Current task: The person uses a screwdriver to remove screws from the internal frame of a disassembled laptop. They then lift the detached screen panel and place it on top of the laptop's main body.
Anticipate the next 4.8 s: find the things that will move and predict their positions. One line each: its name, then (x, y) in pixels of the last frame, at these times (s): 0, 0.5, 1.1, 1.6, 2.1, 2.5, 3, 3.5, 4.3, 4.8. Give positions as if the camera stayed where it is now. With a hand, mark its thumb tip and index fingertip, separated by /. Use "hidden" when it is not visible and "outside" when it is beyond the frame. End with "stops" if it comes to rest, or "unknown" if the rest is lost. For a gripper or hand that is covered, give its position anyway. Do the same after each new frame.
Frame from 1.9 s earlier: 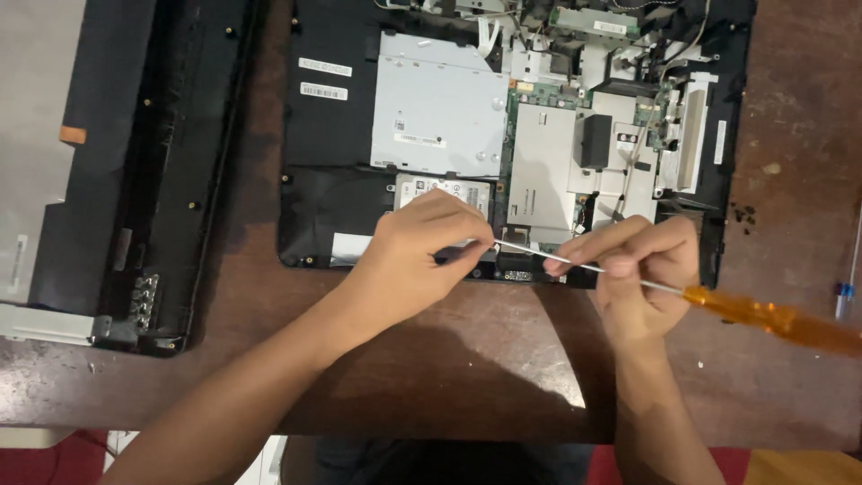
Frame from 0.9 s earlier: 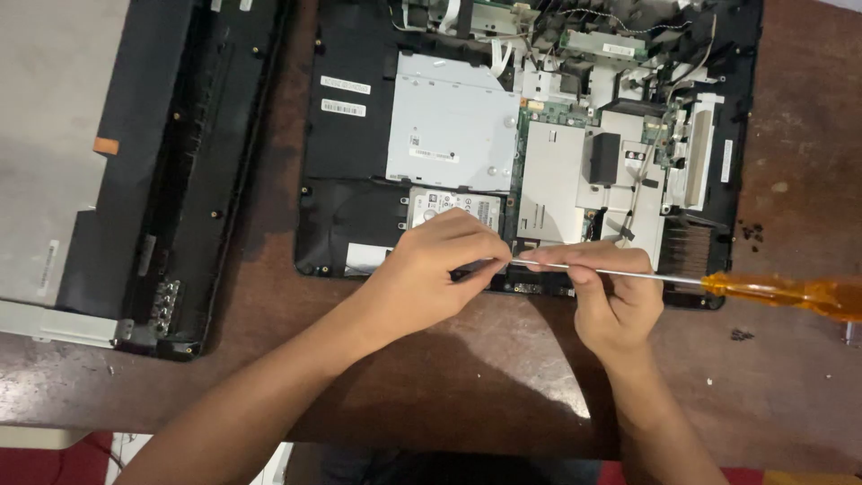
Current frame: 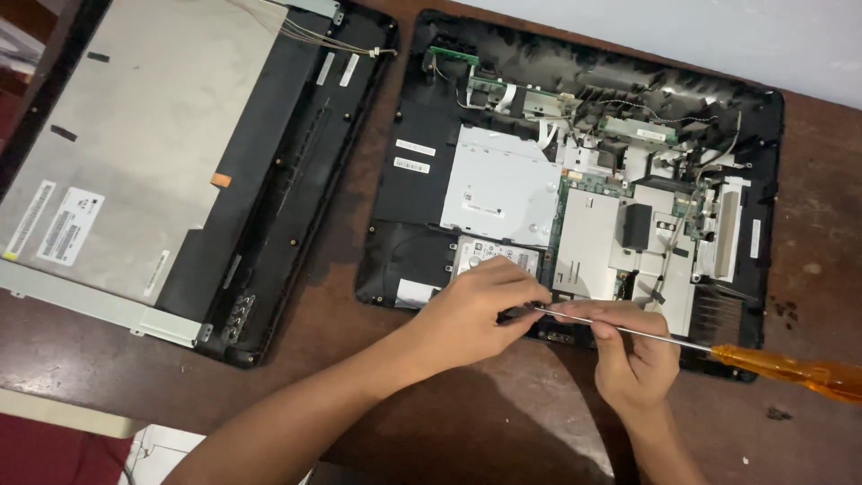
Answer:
orange-handled screwdriver: (710, 350) (708, 351) (743, 361) (732, 361) (786, 328) (768, 107) (680, 86) (674, 92) (653, 120) (659, 123)
left hand: (541, 315)/(549, 305) (540, 316)/(546, 307) (430, 220)/(398, 252) (344, 177)/(304, 204) (423, 190)/(406, 211) (430, 182)/(448, 158) (574, 157)/(576, 159) (570, 166)/(574, 173) (561, 170)/(568, 174) (562, 170)/(569, 176)
right hand: (600, 322)/(594, 312) (599, 322)/(598, 314) (628, 323)/(621, 311) (616, 329)/(612, 316) (656, 280)/(651, 282) (661, 130)/(654, 136) (616, 124)/(611, 127) (614, 131)/(606, 132) (602, 146)/(596, 146) (603, 149)/(597, 147)

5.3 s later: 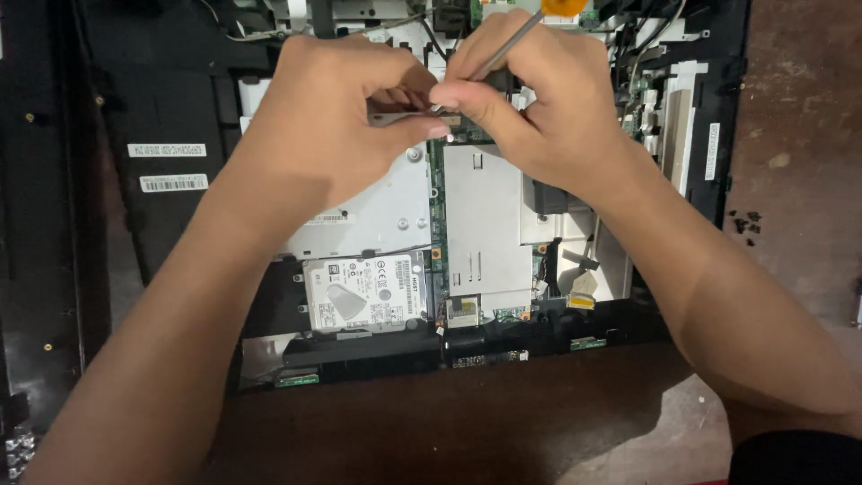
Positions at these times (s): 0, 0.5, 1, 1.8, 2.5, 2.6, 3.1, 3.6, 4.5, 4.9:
orange-handled screwdriver: (537, 19) (534, 44) (524, 36) (535, 22) (770, 108) outside (748, 329) (727, 377) (732, 389) (726, 351)
left hand: (442, 121)/(434, 119) (448, 114)/(427, 130) (461, 118)/(416, 136) (338, 224)/(326, 225) (380, 253)/(377, 232) (388, 269)/(382, 245) (422, 317)/(423, 303) (437, 320)/(438, 309) (439, 301)/(446, 291) (454, 315)/(442, 266)
right hand: (444, 90)/(455, 83) (426, 111)/(458, 102) (421, 109)/(462, 84) (436, 91)/(469, 67) (690, 85)/(619, 118) outside/(745, 193) (840, 352)/(722, 304) (798, 406)/(700, 345) (620, 363)/(619, 323) (621, 326)/(616, 300)

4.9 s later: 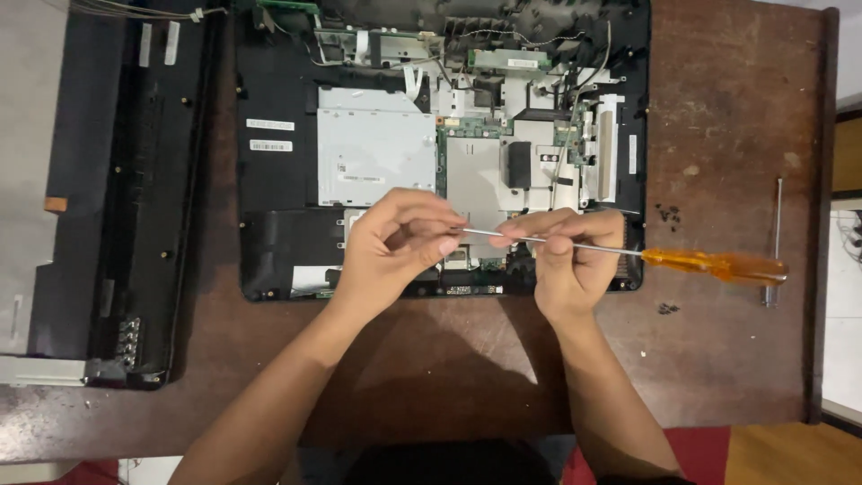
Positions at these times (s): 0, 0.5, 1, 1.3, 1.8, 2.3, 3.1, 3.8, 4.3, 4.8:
orange-handled screwdriver: (630, 252) (654, 218) (678, 216) (682, 168) (695, 66) (618, 40) (583, 46) stops
left hand: (456, 242)/(450, 207) (482, 302)/(471, 270) (421, 296)/(413, 269) (412, 293)/(404, 273) (421, 307)/(413, 275) (505, 118)/(509, 102) (507, 120)/(515, 110) (509, 120)/(516, 113) (510, 121)/(517, 113) (497, 129)/(508, 116)
right hand: (565, 237)/(565, 230) (581, 186)/(596, 177) (580, 175)/(613, 174) (583, 142)/(612, 138) (585, 91)/(608, 81) (542, 87)/(556, 76) (529, 96)/(534, 91) (529, 94)/(534, 92) (530, 96)/(535, 94) (537, 92)/(538, 91)

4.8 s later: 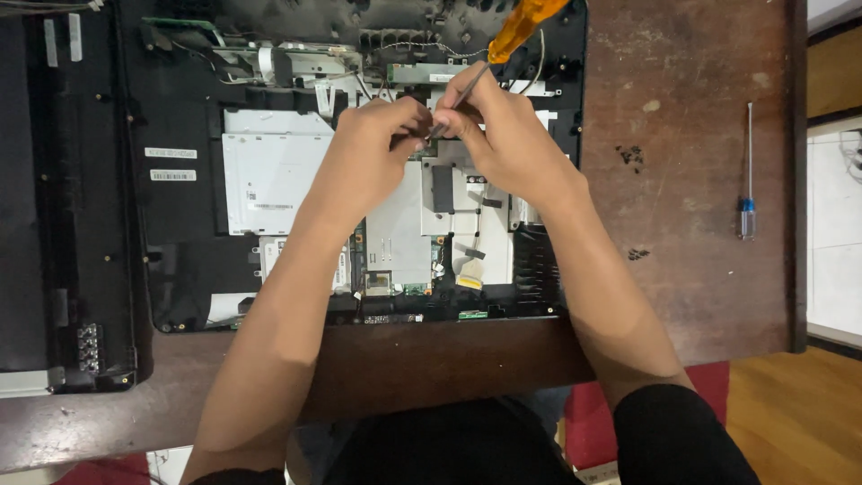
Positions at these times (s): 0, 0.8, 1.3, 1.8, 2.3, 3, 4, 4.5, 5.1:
orange-handled screwdriver: (494, 57) (483, 66) (443, 98) (457, 106) (481, 104) (430, 112) outside (840, 180) (782, 245)
left hand: (418, 142)/(427, 130) (425, 144)/(428, 134) (428, 145)/(430, 136) (427, 145)/(440, 133) (439, 147)/(441, 143) (408, 121)/(405, 158) (479, 431)/(502, 381) (340, 317)/(344, 321) (348, 316)/(353, 306)
right hand: (440, 112)/(450, 107) (434, 122)/(442, 116) (428, 128)/(427, 124) (428, 128)/(434, 118) (423, 123)/(432, 112) (428, 125)/(434, 126) (835, 132)/outside (850, 161)/(861, 156) (785, 227)/(804, 218)

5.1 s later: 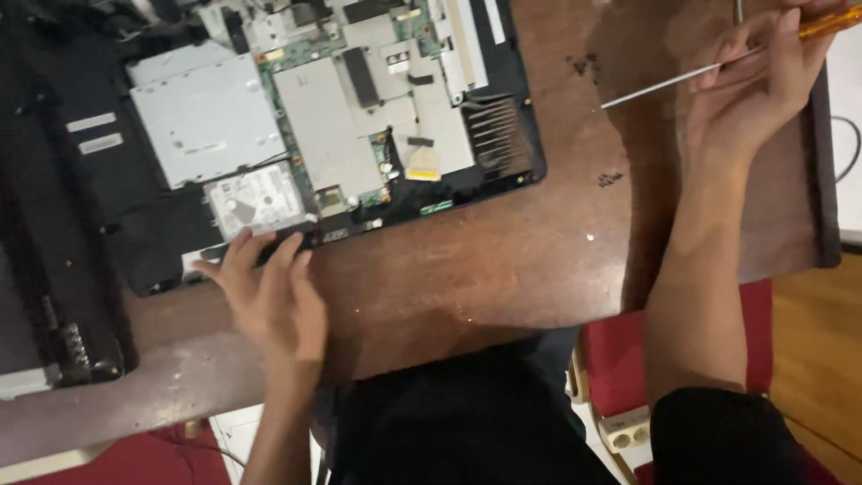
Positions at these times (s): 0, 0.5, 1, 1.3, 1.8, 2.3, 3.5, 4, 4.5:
orange-handled screwdriver: (788, 38) (696, 91) (587, 180) (455, 291) (411, 290) (416, 285) (395, 296) (400, 302) (370, 341)
LCD screen panel: (16, 269) (16, 269) (16, 269) outside (17, 210) (19, 205) outside outside outside
left hand: (302, 255)/(302, 243) (464, 367)/(470, 336) (150, 408)/(154, 408) outside outside outside outside outside outside
right hand: (785, 13)/outside (750, 58)/(740, 90) (592, 235)/(563, 199) (463, 306)/(448, 274) (420, 301)/(415, 270) (422, 294)/(426, 266) (401, 298)/(405, 282) (389, 305)/(391, 282) (440, 207)/(345, 99)

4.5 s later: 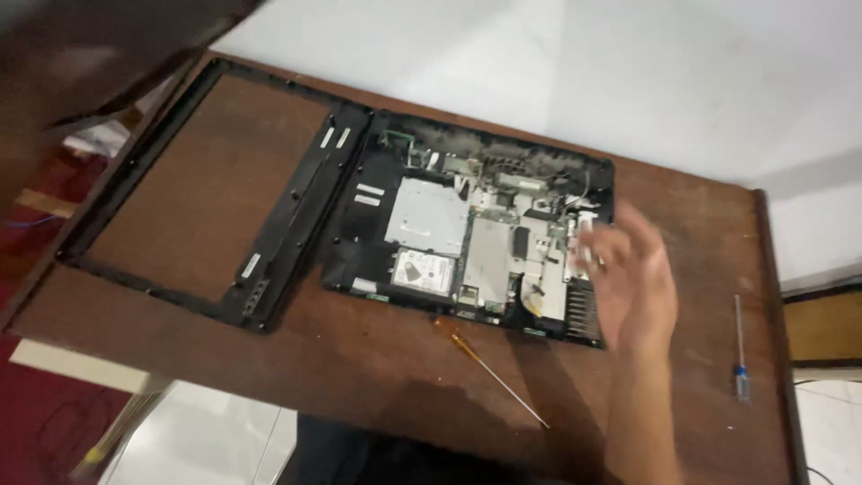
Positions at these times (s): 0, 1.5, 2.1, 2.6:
LCD screen panel: (101, 47) (443, 151) (521, 214) (522, 241)
left hand: (69, 200)/(90, 149) (366, 188)/(373, 199) (395, 200)/(403, 150) (352, 166)/(345, 179)
right hand: (656, 250)/(614, 211) (616, 162)/(606, 181) (648, 250)/(647, 242) (634, 259)/(635, 253)

